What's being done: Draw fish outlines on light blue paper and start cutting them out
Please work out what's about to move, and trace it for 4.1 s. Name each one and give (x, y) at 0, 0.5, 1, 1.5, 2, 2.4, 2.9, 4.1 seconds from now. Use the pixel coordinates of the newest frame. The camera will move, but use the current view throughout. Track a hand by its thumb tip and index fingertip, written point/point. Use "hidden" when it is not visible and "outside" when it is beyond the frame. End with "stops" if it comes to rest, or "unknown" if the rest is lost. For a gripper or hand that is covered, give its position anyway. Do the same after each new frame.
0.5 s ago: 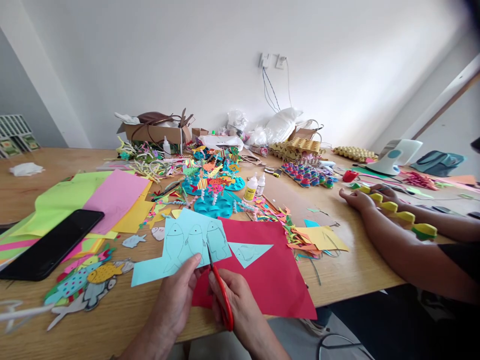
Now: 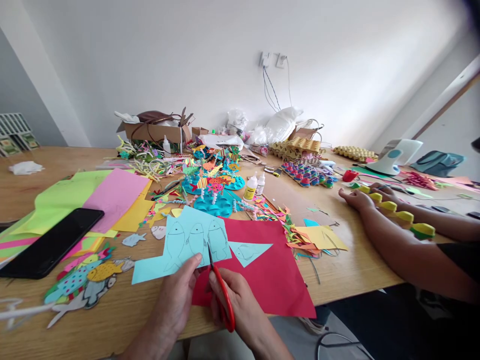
red-handled scissors: (221, 286) (222, 285) (222, 287) (225, 288) (241, 308) (225, 285) (221, 285) (219, 279)
left hand: (206, 254)/(199, 240) (207, 255)/(199, 241) (208, 258)/(200, 246) (208, 261)/(201, 248) (200, 254)/(188, 240) (202, 261)/(193, 239) (202, 258)/(194, 241) (208, 263)/(206, 265)
right hand: (209, 268)/(210, 297) (211, 264)/(211, 295) (210, 267)/(212, 298) (213, 267)/(209, 298) (222, 286)/(218, 317) (214, 269)/(204, 298) (208, 267)/(207, 294) (211, 258)/(209, 289)

